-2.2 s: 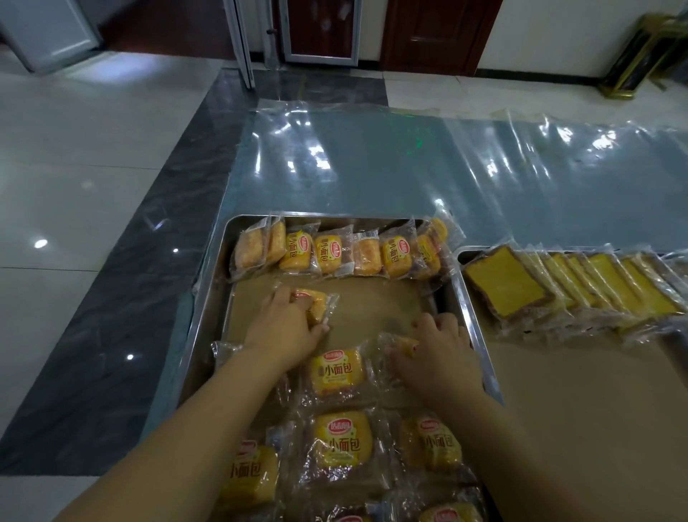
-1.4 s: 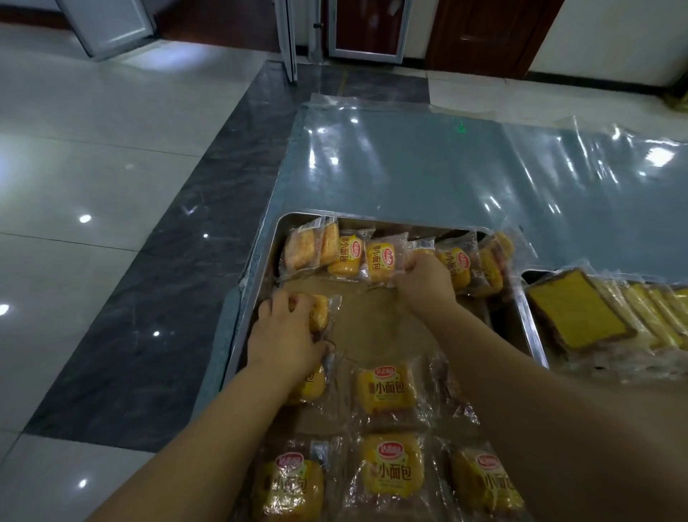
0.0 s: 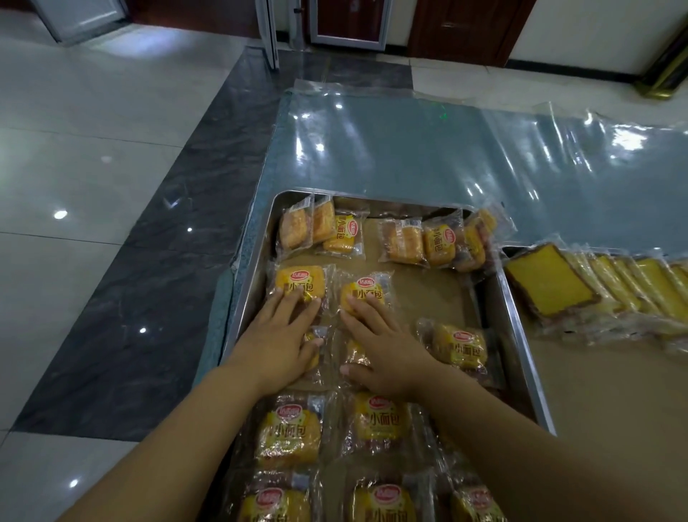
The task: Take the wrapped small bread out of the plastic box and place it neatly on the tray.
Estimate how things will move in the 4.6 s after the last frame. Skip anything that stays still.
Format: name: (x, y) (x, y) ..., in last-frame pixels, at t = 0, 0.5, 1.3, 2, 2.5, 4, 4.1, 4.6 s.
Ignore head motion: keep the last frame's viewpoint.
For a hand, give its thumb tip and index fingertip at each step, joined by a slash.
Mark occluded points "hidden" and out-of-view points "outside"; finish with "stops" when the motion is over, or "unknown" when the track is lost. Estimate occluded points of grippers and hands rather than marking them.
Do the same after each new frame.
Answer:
wrapped small bread: (403, 242) (403, 242) (410, 229) (453, 267) (452, 286) stops
wrapped small bread: (343, 232) (343, 232) (350, 225) (380, 241) (383, 228) (419, 220) (437, 213) (340, 228)
wrapped small bread: (295, 227) (295, 227) (295, 227) (295, 227) (295, 227) (371, 237) (392, 243) (384, 244)
wrapped small bread: (324, 220) (324, 220) (326, 211) (338, 226) (345, 217) (396, 247) (420, 247) hidden
left hand: (320, 333)/(315, 289) (338, 319)/(332, 288) (342, 256)/(357, 219) (392, 248)/(383, 234) (391, 230)/(378, 213) (381, 241)/(382, 227) (392, 238)/(403, 228) (336, 229)/(321, 205)
right hand: (341, 365)/(342, 303) (371, 312)/(376, 275) (411, 245)/(407, 230) (470, 263)/(466, 246) (442, 261)/(424, 266) (446, 216)/(446, 211) (464, 209)/(461, 206) (366, 221)/(371, 212)

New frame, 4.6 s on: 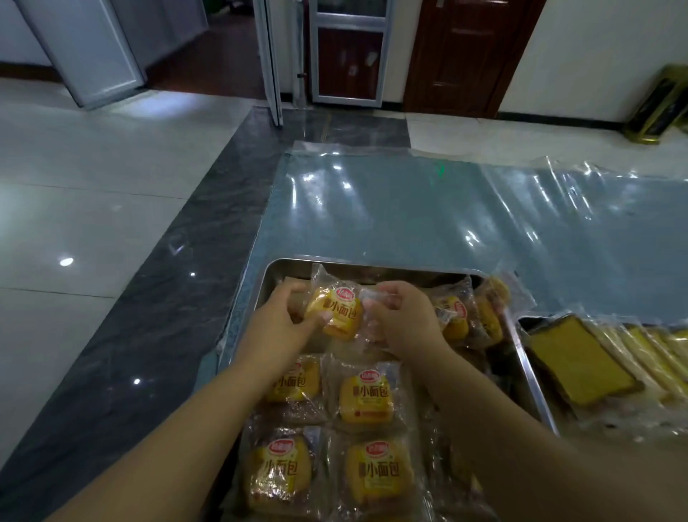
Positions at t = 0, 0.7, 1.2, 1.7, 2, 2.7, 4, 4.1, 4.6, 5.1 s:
wrapped small bread: (335, 309) (306, 331) (306, 337) (306, 343) (306, 348) (302, 337) (301, 347) stops
wrapped small bread: (386, 319) (374, 320) (339, 316) (339, 305) (338, 316) (318, 282) (307, 296) stops
wrapped small bread: hidden hidden (430, 320) hidden hidden hidden (406, 316) (399, 326) (383, 354) (385, 342)
left hand: (330, 310)/(315, 283) (320, 353)/(320, 316) (314, 283)/(329, 306) (326, 329)/(308, 293) (323, 311)/(318, 297) (308, 350)/(311, 316) (404, 388)/(399, 366) (382, 340)/(384, 347) (362, 357)/(356, 335) (362, 340)/(365, 319)
right hand: (365, 297)/(370, 286) (393, 328)/(399, 326) (358, 333)/(353, 341) (362, 313)/(374, 298) (356, 299)/(359, 282) (332, 283)/(348, 251) (430, 329)/(436, 318) (422, 328)/(422, 321) (397, 372)/(394, 360) (398, 343)/(407, 320)

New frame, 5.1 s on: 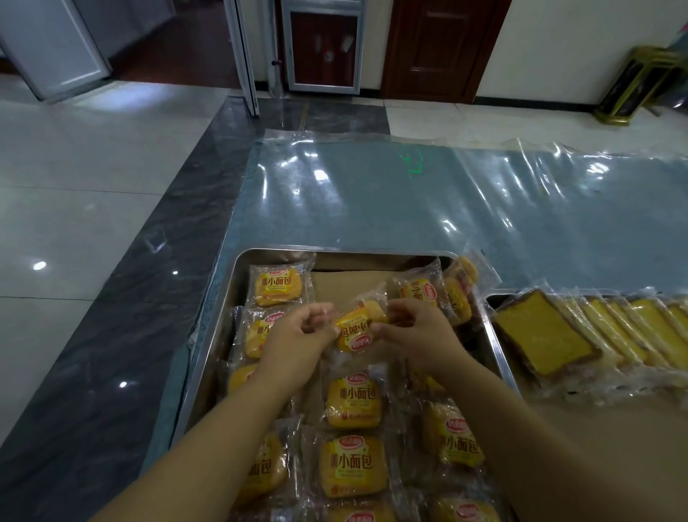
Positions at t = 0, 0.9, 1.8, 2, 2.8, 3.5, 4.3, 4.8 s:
wrapped small bread: (420, 294) hidden (418, 296) (418, 301) (348, 290) stops
wrapped small bread: (457, 299) (457, 299) (457, 299) (457, 299) (457, 299) (446, 294) (429, 286) (412, 319)
left hand: (333, 325)/(336, 304) (340, 305)/(334, 292) (336, 322)/(336, 320) (341, 321)/(341, 318) (296, 299)/(302, 275) (351, 323)/(354, 302) (372, 360)/(375, 323) (370, 342)/(370, 315)
right hand: (370, 326)/(379, 304) (367, 295)/(373, 276) (433, 301)/(448, 276) (431, 302)/(445, 287) (355, 299)/(341, 276) (450, 301)/(465, 273) (440, 302)/(440, 304) (471, 281)/(497, 280)

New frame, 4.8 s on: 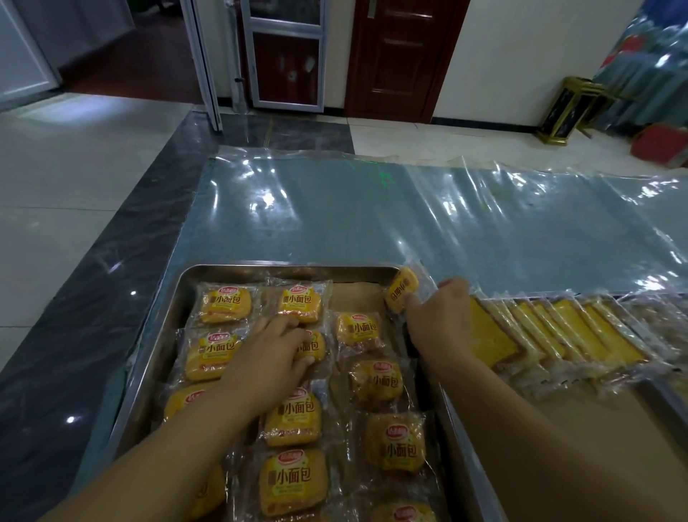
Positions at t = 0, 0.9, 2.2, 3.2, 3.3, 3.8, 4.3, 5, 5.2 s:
wrapped small bread: (291, 418) (291, 418) (291, 418) (306, 422) (307, 421) (303, 409) stops
wrapped small bread: (376, 381) (376, 381) (376, 381) (377, 411) (377, 411) (381, 407) (387, 406) stops
wrapped small bread: (358, 328) (358, 328) (359, 340) (380, 345) stops
wrapped small bread: (403, 290) (354, 287) (374, 305) stops
wrapped small bread: (394, 441) (394, 441) (394, 441) hidden hidden hidden (404, 496) (410, 488) (413, 504)
left hand: (315, 353)/(316, 326) (290, 319)/(287, 283) (313, 348)/(308, 314) (326, 398)/(324, 362) (329, 421)/(326, 383) (336, 467)/(331, 405) outside/(337, 467) outside/(323, 507) outside/(325, 503)
right hand: (409, 289)/(432, 287) (341, 284)/(342, 265) (345, 341)/(347, 308) (368, 411)/(374, 369) (366, 438)/(374, 389) (367, 454)/(376, 390) outside/(391, 455) outside/(389, 484) outside/(399, 491)

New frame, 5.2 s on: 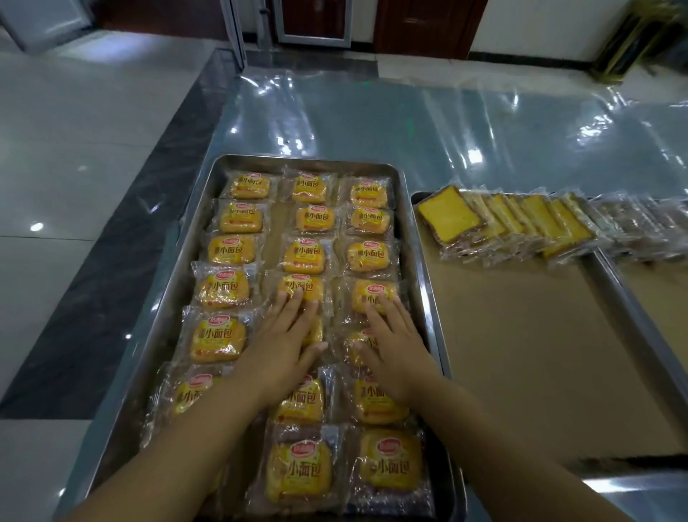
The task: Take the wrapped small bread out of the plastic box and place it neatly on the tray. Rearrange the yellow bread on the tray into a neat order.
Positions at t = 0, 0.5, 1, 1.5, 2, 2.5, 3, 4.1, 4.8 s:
left hand: (324, 339)/(314, 292) (332, 439)/(326, 366) (325, 447)/(320, 375) (320, 367)/(322, 331) (310, 358)/(316, 331) (251, 263)/(249, 241) (255, 237)/(250, 209) (244, 312)/(244, 284) (438, 315)/(438, 312)
right hand: (353, 337)/(366, 294) (349, 438)/(356, 377) (351, 443)/(356, 383) (345, 379)/(348, 337) (350, 356)/(348, 326) (293, 252)/(313, 214) (275, 244)/(295, 215) (284, 308)/(291, 270) (504, 310)/(504, 302)

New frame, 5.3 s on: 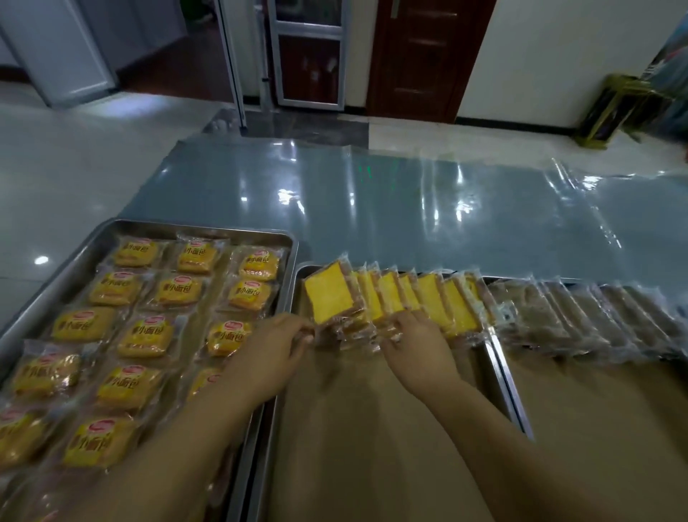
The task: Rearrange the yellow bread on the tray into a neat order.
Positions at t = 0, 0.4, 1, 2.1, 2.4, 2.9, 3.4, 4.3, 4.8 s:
wrapped yellow toast slice: (329, 292) (333, 296) (341, 337) outside outside outside outside stops
wrapped yellow toast slice: (354, 303) (354, 303) (373, 301) (427, 489) outside outside outside stops
wrapped yellow toast slice: (371, 296) (371, 296) (371, 296) (371, 296) (371, 296) (371, 296) (371, 296) (353, 313) (349, 397)
wrapped yellow toast slice: (391, 294) (391, 294) (391, 294) (391, 294) (391, 294) (391, 294) (391, 294) (387, 306) (447, 382)
left hand: (311, 334)/(318, 326) (332, 291)/(323, 255) (335, 326)/(320, 297) outside/(372, 504) outside/(354, 513) outside (362, 401)/(347, 383) (362, 340)/(359, 311) (366, 428)/(346, 399)
right hand: (382, 332)/(387, 313) (362, 327)/(373, 309) (393, 330)/(397, 330) (432, 514)/(418, 458) outside/(432, 504) outside (439, 392)/(439, 378) (411, 320)/(404, 304) (487, 380)/(470, 363)

